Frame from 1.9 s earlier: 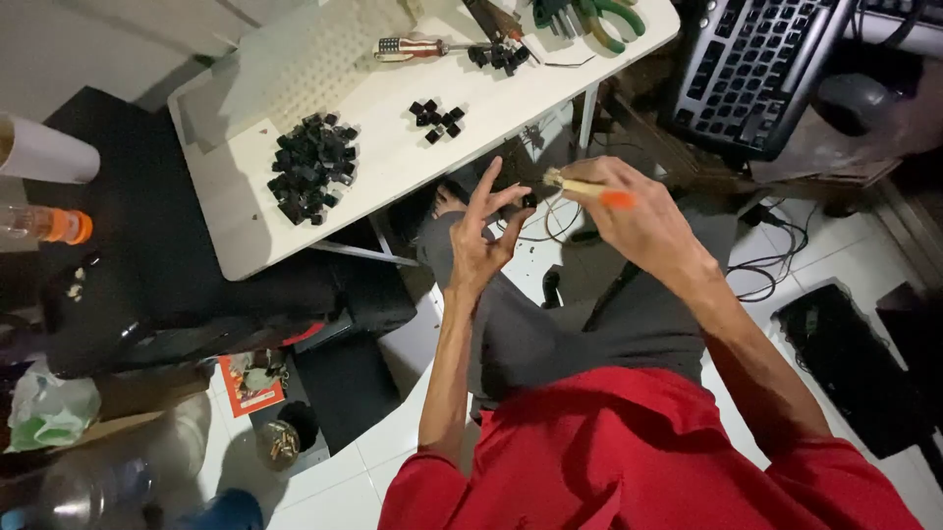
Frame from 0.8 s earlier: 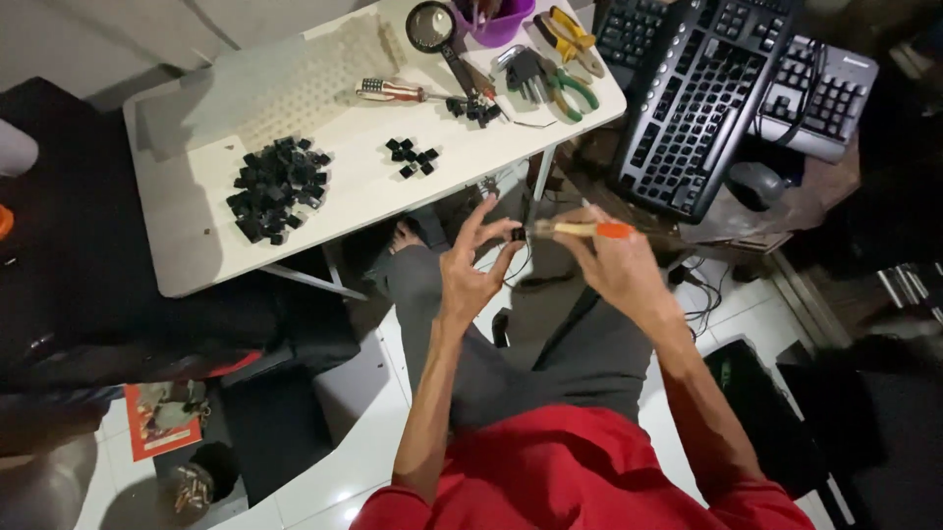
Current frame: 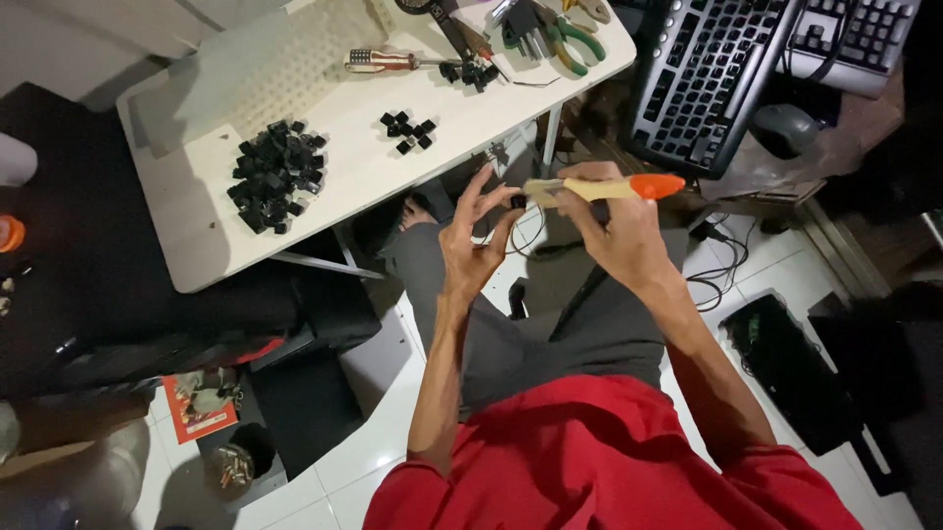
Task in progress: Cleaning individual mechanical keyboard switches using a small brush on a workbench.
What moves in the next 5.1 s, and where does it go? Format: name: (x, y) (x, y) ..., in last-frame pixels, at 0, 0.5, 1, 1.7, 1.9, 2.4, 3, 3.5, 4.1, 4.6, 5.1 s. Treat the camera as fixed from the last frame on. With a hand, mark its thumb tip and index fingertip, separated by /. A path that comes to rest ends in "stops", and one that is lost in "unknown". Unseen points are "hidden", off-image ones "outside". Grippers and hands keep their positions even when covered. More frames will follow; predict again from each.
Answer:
wooden brush with orange tip: (601, 188) (581, 191) (539, 219) (605, 186) (595, 206) (562, 216) (557, 204) (573, 210) (571, 200) (542, 225) (568, 194)
small black keycap: (519, 202) (510, 204) (513, 208) (515, 214) (513, 213) (512, 211) (511, 205) (509, 204) (502, 207) stops
left hand: (516, 207)/(487, 164) (507, 208)/(477, 166) (524, 221)/(496, 166) (512, 220)/(513, 201) (511, 218)/(512, 199) (517, 213)/(519, 202) (514, 211)/(518, 201) (510, 209)/(515, 198) (494, 205)/(506, 199) (504, 208)/(511, 209) (492, 204)/(507, 213)
right hand: (562, 192)/(564, 176) (557, 205)/(560, 191) (536, 215)/(538, 214) (573, 194)/(576, 199) (558, 205)/(559, 188) (534, 220)/(539, 213) (528, 213)/(569, 237) (537, 207)/(545, 208) (540, 203)/(557, 217) (528, 220)/(527, 211) (538, 204)/(550, 196)

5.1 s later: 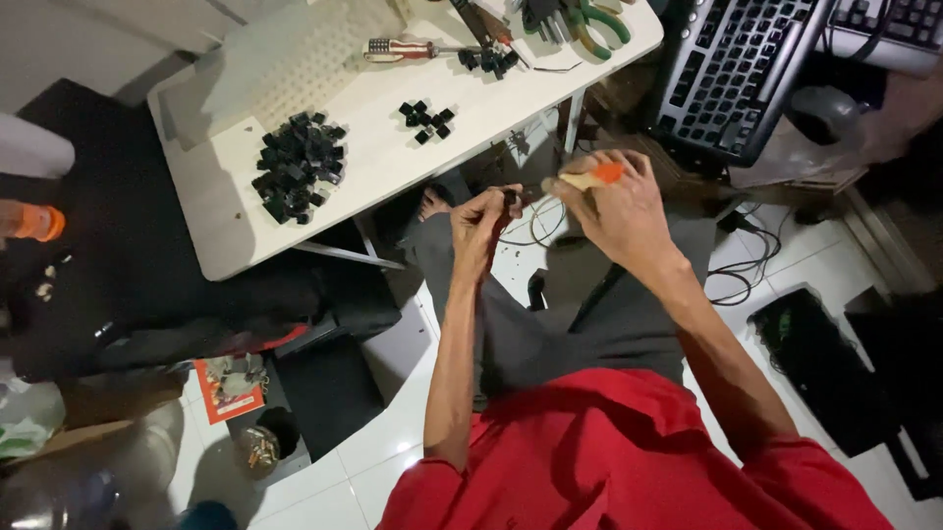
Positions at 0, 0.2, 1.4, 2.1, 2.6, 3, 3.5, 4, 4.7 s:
wooden brush with orange tip: (582, 180) (552, 189) (599, 197) (596, 198) (624, 184) (626, 182) (630, 177) (620, 177) (637, 178)
small black keycap: (510, 196) (518, 193) (519, 193) (534, 190) (549, 182) (558, 189) (563, 176) (554, 173) (550, 177)
left hand: (504, 190)/(519, 199) (511, 191)/(523, 194) (517, 200)/(518, 184) (536, 193)/(539, 186) (553, 189)/(552, 177) (564, 192)/(564, 182) (564, 184)/(563, 173) (551, 182)/(552, 171) (547, 181)/(553, 171)
right hand: (550, 190)/(563, 182) (545, 194)/(543, 190) (563, 192)/(562, 195) (559, 197)/(566, 194) (580, 185)/(583, 178) (582, 181)/(595, 189) (582, 179)/(594, 187) (580, 178)/(587, 185) (597, 171)/(595, 177)

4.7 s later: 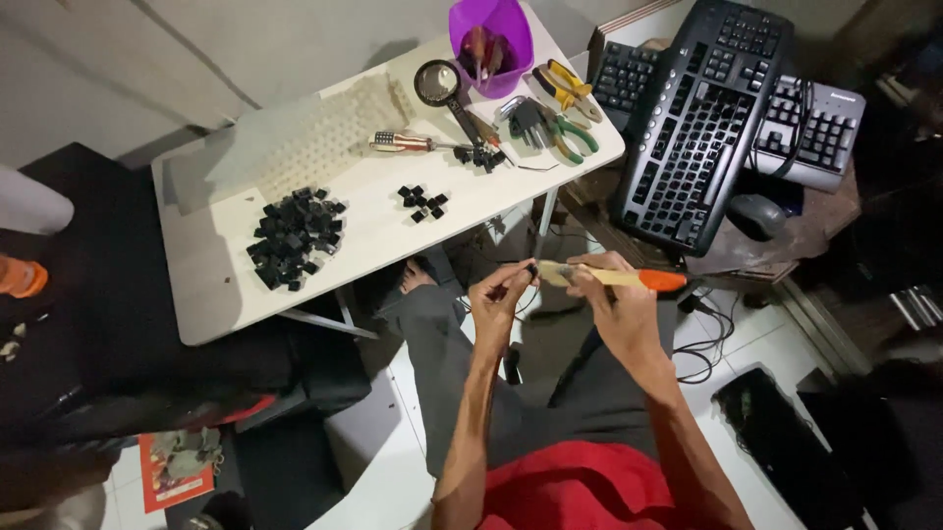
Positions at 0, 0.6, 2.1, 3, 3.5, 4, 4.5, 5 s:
wooden brush with orange tip: (610, 277) (602, 291) (605, 294) (597, 284) (593, 283) (601, 283) (602, 282) (578, 276)
left hand: (529, 274)/(534, 265) (535, 288)/(541, 277) (533, 283)/(536, 272) (524, 279)/(529, 265) (525, 271)/(529, 257) (524, 264)/(529, 251) (512, 256)/(522, 246) (511, 253)/(520, 246)
right hand: (576, 270)/(573, 274) (564, 276)/(576, 294) (574, 290)/(567, 289) (568, 284)/(570, 278) (559, 280)/(563, 282) (564, 278)/(564, 277) (572, 272)/(567, 271) (548, 271)/(550, 267)

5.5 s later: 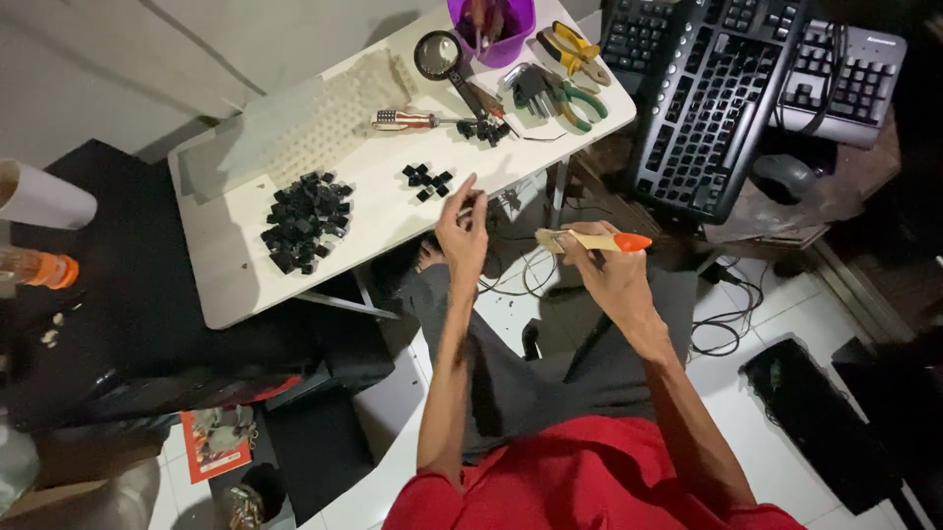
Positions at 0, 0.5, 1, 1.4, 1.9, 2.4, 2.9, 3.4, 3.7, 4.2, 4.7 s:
wooden brush with orange tip: (592, 241) (590, 250) (590, 255) (597, 256) (602, 249) (582, 244) (609, 231) (574, 238) (581, 232) (593, 234) (594, 236)
small black keycap: (476, 196) (439, 165) (430, 172) stops
small black keycap: hidden hidden hidden (489, 139) (509, 162) (522, 227) (520, 240) (514, 239) (515, 237) stops
left hand: (480, 194)/(475, 175) (446, 164)/(443, 157) (440, 165)/(437, 165) (500, 144)/(483, 135) (515, 168)/(506, 157) (528, 239)/(527, 213) (518, 246)/(500, 201) (514, 245)/(498, 206) (519, 240)/(500, 201) (524, 243)/(511, 209) (525, 240)/(516, 217)

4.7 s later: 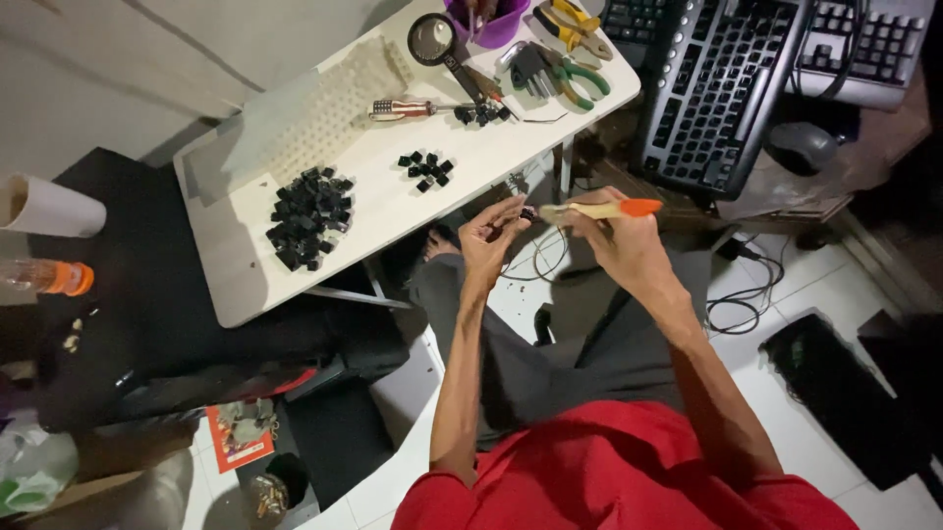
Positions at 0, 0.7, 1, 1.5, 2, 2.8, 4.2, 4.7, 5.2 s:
wooden brush with orange tip: (598, 211) (595, 213) (600, 218) (617, 210) (584, 213) (586, 228) (594, 219) (568, 222) (595, 229)
small black keycap: (526, 213) (521, 207) (521, 207) (527, 213) (524, 217) (520, 207) (511, 205) (509, 205) (473, 163)
left hand: (529, 219)/(520, 195) (525, 214)/(520, 198) (524, 212)/(520, 196) (526, 221)/(520, 202) (521, 224)/(513, 201) (508, 215)/(508, 202) (502, 209)/(505, 195) (500, 209)/(504, 194) (474, 165)/(473, 151)
right hand: (569, 217)/(572, 218) (559, 216)/(569, 212) (559, 223)/(555, 220) (576, 205)/(581, 221) (553, 212)/(562, 209) (559, 224)/(555, 213) (555, 220)/(556, 216) (535, 226)/(539, 217) (563, 229)/(563, 223)

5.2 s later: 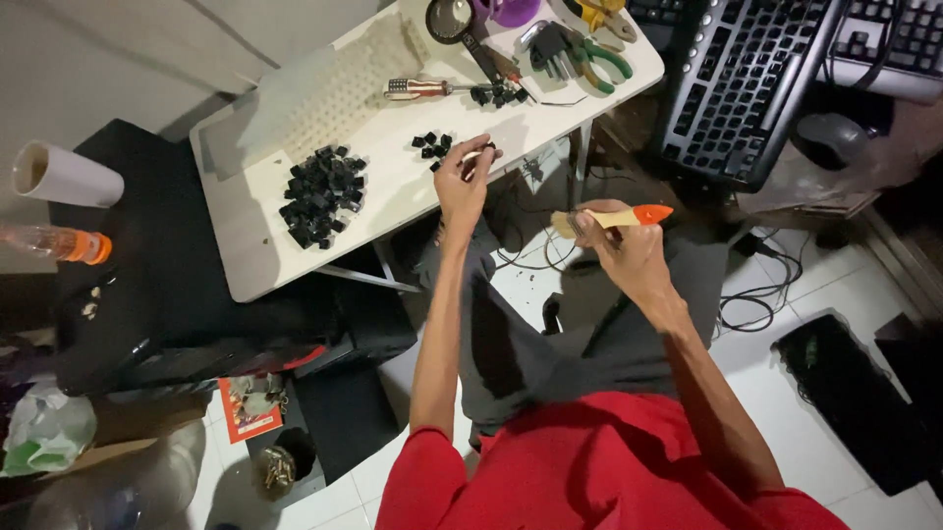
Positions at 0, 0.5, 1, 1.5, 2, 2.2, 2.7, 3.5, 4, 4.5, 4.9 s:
wooden brush with orange tip: (611, 219) (617, 216) (619, 218) (625, 219) (627, 212) (626, 205) (596, 202) (588, 210) (603, 208) (582, 212) (602, 206)
small black keycap: (488, 147) (475, 136) (469, 136) stops
small black keycap: hidden hidden hidden (481, 89) (519, 150) (536, 189) (535, 194) (535, 201) (537, 200) (530, 204) (524, 200)
left hand: (489, 149)/(489, 135) (484, 129)/(481, 130) (482, 128)/(470, 134) (479, 104)/(482, 89) (522, 158)/(521, 139) (540, 198)/(540, 179) (534, 197)/(538, 186) (536, 205)/(539, 193) (529, 204)/(534, 191) (528, 209)/(528, 196) (523, 206)/(523, 191)
right hand: (578, 218)/(578, 212) (587, 217)/(589, 215) (586, 219)/(588, 217) (592, 221)/(596, 216) (599, 212)/(598, 204) (593, 203)/(593, 188) (570, 205)/(570, 196) (566, 210)/(569, 203) (575, 193)/(582, 196) (569, 207)/(564, 191) (566, 203)/(575, 209)

